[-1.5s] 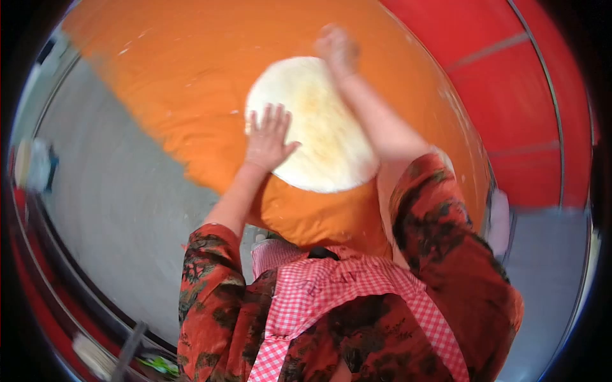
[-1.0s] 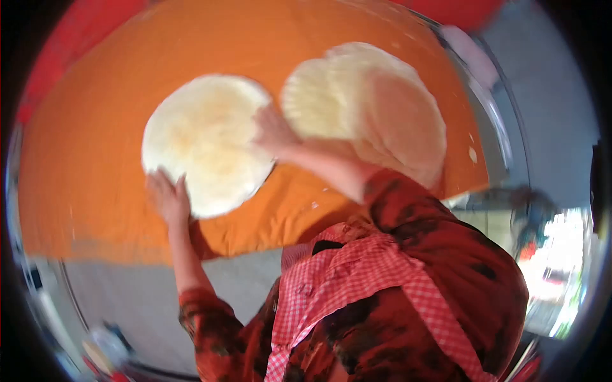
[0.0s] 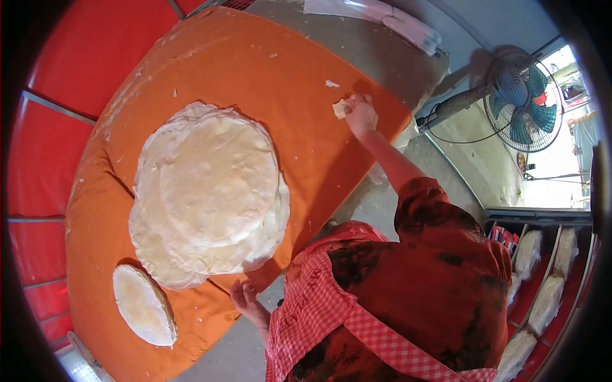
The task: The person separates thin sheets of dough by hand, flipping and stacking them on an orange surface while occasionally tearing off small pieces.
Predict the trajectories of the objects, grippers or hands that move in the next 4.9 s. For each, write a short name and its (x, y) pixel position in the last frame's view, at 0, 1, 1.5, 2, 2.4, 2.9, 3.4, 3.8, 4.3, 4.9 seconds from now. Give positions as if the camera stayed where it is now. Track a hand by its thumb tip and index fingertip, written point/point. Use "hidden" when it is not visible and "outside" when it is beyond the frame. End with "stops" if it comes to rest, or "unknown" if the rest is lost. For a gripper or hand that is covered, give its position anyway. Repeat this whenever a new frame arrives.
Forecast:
small torn dough piece: (340, 109) outside outside (265, 217) (261, 175) (341, 116) (333, 124) stops
left hand: (246, 286)/(238, 281) (241, 278)/(239, 275) (242, 275)/(241, 273) (243, 276)/(241, 274) (243, 276)/(240, 273) (226, 260)/(221, 257) (215, 255)/(209, 252) (221, 252)/(216, 248) (225, 243)/(226, 242) (219, 244)/(214, 240)
right hand: (348, 103)/(352, 98) outside (240, 373)/outside outside (263, 178)/(256, 174) (347, 115)/(344, 108) (245, 240)/(222, 226) (221, 213)/(221, 212) (234, 217)/(225, 216) (234, 229)/(223, 221)

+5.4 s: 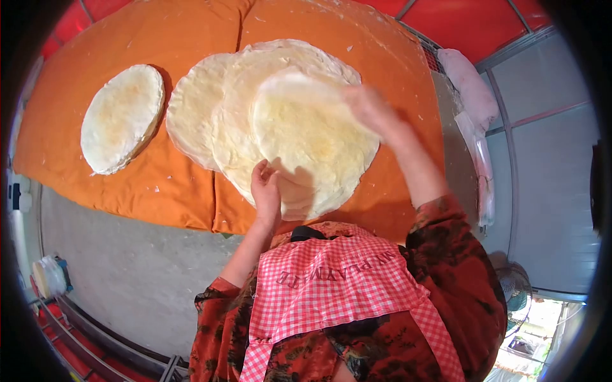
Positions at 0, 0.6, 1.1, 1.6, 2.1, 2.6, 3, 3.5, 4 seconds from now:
bunch of thin round dough sheets: (311, 95) (314, 112) (313, 114) (326, 105) (314, 115) (328, 92) (313, 112) (314, 112) (318, 105)
left hand: (277, 172)/(268, 161) (288, 170)/(286, 163) (293, 167)/(287, 153) (294, 171)/(291, 160) (292, 163)/(292, 155) (295, 162)/(294, 157) (293, 164)/(294, 156) (291, 166)/(292, 161) (288, 169)/(291, 167)
right hand: (346, 100)/(341, 104) (314, 160)/(312, 155) (305, 170)/(306, 151) (336, 136)/(322, 121) (311, 167)/(308, 153) (343, 123)/(331, 109) (315, 169)/(312, 150) (313, 167)/(310, 147) (319, 152)/(314, 139)

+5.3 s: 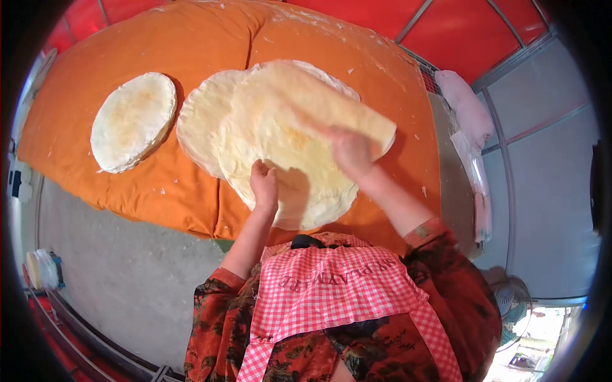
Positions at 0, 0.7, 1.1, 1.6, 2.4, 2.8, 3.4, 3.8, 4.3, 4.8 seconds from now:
bunch of thin round dough sheets: (320, 103) (314, 129) (312, 114) (314, 125) (314, 118) (315, 87) (285, 111) (287, 98) stops
left hand: (272, 168)/(262, 160) (284, 170)/(276, 164) (281, 170)/(274, 164) (275, 167)/(268, 160) (280, 154)/(281, 152) (252, 159)/(245, 157) (256, 158)/(253, 158) (263, 150)/(265, 141) (252, 146)/(247, 143) (257, 139)/(256, 140)
right hand: (338, 138)/(331, 136) (314, 172)/(312, 168) (328, 147)/(313, 138) (318, 163)/(313, 160) (318, 162)/(312, 156) (317, 110)/(312, 111) (278, 156)/(274, 147) (293, 133)/(290, 126) (291, 138)/(288, 137) (286, 139)/(288, 136)

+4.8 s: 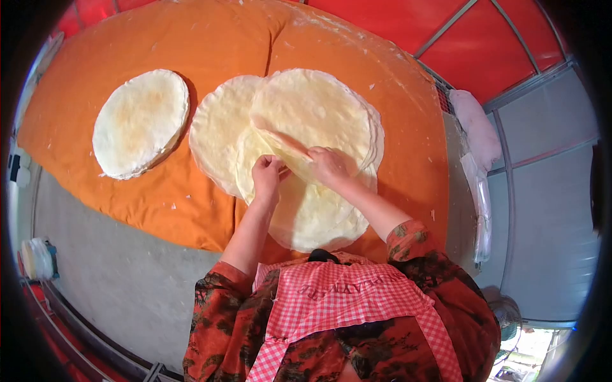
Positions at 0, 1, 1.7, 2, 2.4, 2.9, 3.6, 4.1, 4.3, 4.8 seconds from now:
bunch of thin round dough sheets: (312, 117) (312, 118) (313, 118) (312, 116) (322, 97) (310, 119) (311, 120) (336, 73) (330, 90) (326, 89)
left hand: (279, 159)/(279, 160) (286, 169)/(273, 155) (293, 170)/(282, 159) (289, 162)/(282, 158) (287, 163)/(284, 157) (288, 165)/(285, 158) (287, 164)/(289, 159) (295, 172)/(287, 161) (290, 166)/(275, 155) (293, 155)/(289, 152)
right hand: (310, 160)/(310, 157) (308, 165)/(309, 155) (304, 168)/(308, 155) (316, 159)/(313, 154) (334, 134)/(326, 129) (312, 165)/(307, 162) (304, 177)/(306, 157) (366, 74)/(354, 72) (339, 128)/(323, 117) (348, 83)/(348, 89)

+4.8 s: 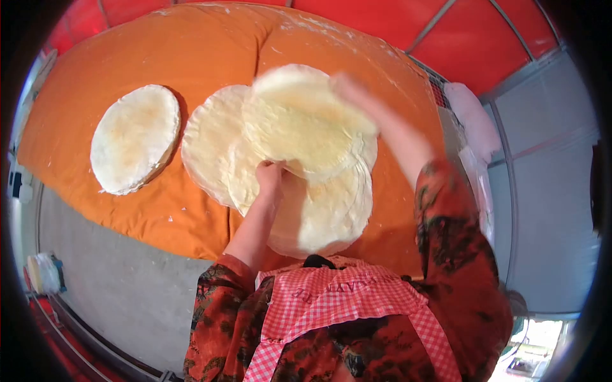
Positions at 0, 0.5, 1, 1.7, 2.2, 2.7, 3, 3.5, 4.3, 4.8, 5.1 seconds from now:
bunch of thin round dough sheets: (311, 94) (300, 109) (301, 109) (299, 110) (301, 110) (299, 111) (300, 111) (301, 95) (302, 116) (301, 104) (309, 92)
left hand: (283, 163)/(279, 160) (283, 162)/(280, 158) (276, 152)/(282, 152) (284, 157)/(280, 153) (287, 154)/(279, 154) (285, 163)/(279, 157) (287, 163)/(284, 156) (288, 160)/(282, 157) (288, 161)/(283, 155) (283, 165)/(279, 156) (275, 164)/(259, 156)
right hand: (332, 87)/(333, 92) (311, 152)/(301, 145) (312, 149)/(305, 144) (307, 155)/(303, 149) (309, 150)/(307, 143) (313, 152)/(305, 147) (308, 157)/(303, 145) (325, 112)/(318, 111) (314, 159)/(310, 156) (320, 135)/(318, 135) (327, 130)/(316, 127)

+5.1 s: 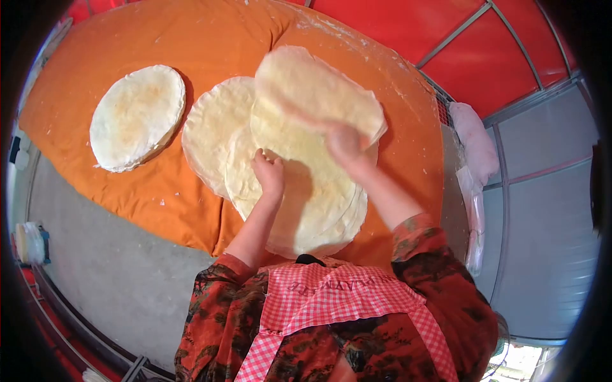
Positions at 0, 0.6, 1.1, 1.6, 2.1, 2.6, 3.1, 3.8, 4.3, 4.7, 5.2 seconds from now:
bunch of thin round dough sheets: (318, 93) (311, 111) (318, 98) (303, 172) (301, 176) (303, 180) (303, 181) (314, 178) (313, 175) (303, 173) (304, 174)
left hand: (275, 160)/(260, 150) (274, 147)/(274, 148) (265, 140)/(280, 145) (252, 200)/(272, 194) (263, 210)/(271, 202) (260, 217)/(270, 207) (270, 220)/(270, 205) (258, 216)/(270, 203) (270, 215)/(271, 203) (261, 213)/(269, 205) (276, 217)/(273, 205)
right hand: (331, 133)/(321, 128) (320, 151)/(314, 147) (333, 126)/(326, 124) (306, 237)/(306, 217) (292, 220)/(289, 200) (291, 228)/(291, 206) (297, 224)/(292, 206) (301, 221)/(294, 209) (287, 226)/(292, 205) (293, 217)/(286, 199) (296, 217)/(289, 198)

